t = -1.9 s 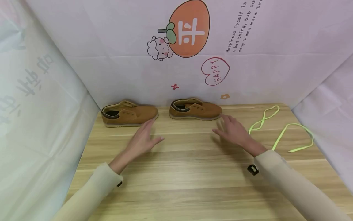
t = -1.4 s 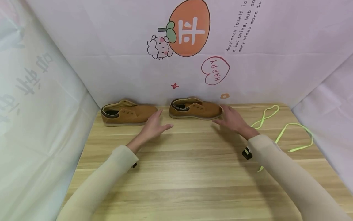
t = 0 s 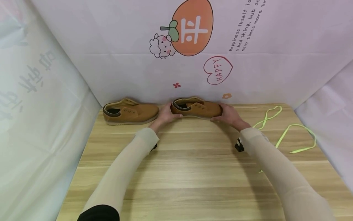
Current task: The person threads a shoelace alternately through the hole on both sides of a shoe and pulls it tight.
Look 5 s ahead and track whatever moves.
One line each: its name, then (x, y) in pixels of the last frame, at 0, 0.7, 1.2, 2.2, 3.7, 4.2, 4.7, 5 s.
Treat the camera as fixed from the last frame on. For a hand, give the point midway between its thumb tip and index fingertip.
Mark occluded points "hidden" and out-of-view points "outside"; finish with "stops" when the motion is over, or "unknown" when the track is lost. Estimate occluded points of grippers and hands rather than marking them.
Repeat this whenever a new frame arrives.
brown leather shoe: (196, 109) (195, 110) (190, 119) (178, 146) (177, 152) stops
left hand: (182, 109) (180, 110) (172, 120) (160, 148) (161, 150) (171, 150) (178, 154) (180, 153)
right hand: (218, 112) (217, 114) (214, 123) (205, 147) (210, 150) (239, 146) (253, 146) (253, 146)

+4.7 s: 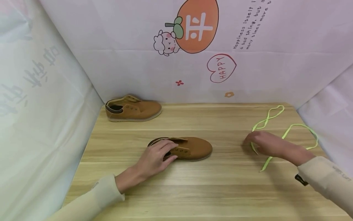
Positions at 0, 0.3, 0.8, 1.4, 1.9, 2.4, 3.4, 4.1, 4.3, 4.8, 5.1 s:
neon yellow shoelace: (268, 118) (268, 118) (268, 119) (267, 120) (264, 129) (259, 138) (242, 154) (239, 156) (238, 156) stops
right hand: (255, 145) (255, 145) (255, 149) (250, 149) (239, 147) (222, 148) (199, 157) (195, 156) (194, 156) (192, 155) (191, 155)

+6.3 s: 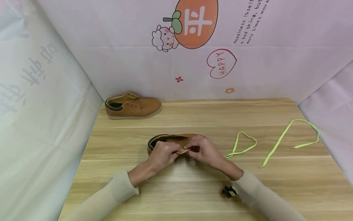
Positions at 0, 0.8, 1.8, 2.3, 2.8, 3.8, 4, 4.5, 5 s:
neon yellow shoelace: (235, 153) (231, 153) (199, 159) (190, 155) (190, 148) (190, 141) stops
left hand: (184, 153) (185, 153) (186, 153) (185, 153) (185, 154) (183, 138) (184, 135) (185, 137) (183, 132)
right hand: (189, 150) (190, 146) (216, 114) (231, 101) (254, 83) (236, 100) (234, 103) (218, 116) (206, 127)

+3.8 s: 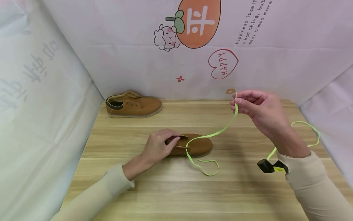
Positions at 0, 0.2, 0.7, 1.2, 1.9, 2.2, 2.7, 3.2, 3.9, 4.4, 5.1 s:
neon yellow shoelace: (191, 141) (191, 141) (191, 141) (190, 141) (193, 159) stops
left hand: (184, 138) (185, 134) (186, 137) (184, 132) (183, 130) (182, 130) (182, 131) (183, 131) (181, 135) (180, 138) (181, 138)
right hand: (238, 100) (235, 104) (219, 116) (207, 127) (196, 136) (193, 138) (191, 137) (190, 136) (190, 132) (188, 134) (187, 134)

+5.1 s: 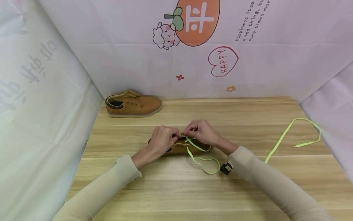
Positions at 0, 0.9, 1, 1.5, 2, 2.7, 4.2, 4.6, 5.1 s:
neon yellow shoelace: (192, 157) (190, 151) (190, 151) (188, 139) (187, 136) (192, 128) (193, 130) stops
left hand: (182, 137) (184, 133) (184, 133) (184, 133) (184, 133) (185, 134) (180, 134) (184, 145) (183, 145)
right hand: (188, 133) (204, 109) (207, 105) (223, 92) (240, 86) (259, 86) (240, 102) (226, 114) (215, 127)

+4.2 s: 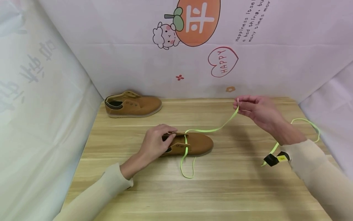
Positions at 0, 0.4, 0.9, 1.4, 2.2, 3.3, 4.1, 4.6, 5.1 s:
neon yellow shoelace: (193, 131) (193, 131) (194, 131) (192, 131) (186, 152) (186, 153) (185, 154) (185, 153) (185, 149)
left hand: (180, 135) (184, 145) (183, 145) (182, 144) (182, 145) (181, 146) stops
right hand: (240, 102) (226, 115) (215, 127) (203, 143) (190, 152) (187, 149) (184, 147) (185, 146) (189, 132)

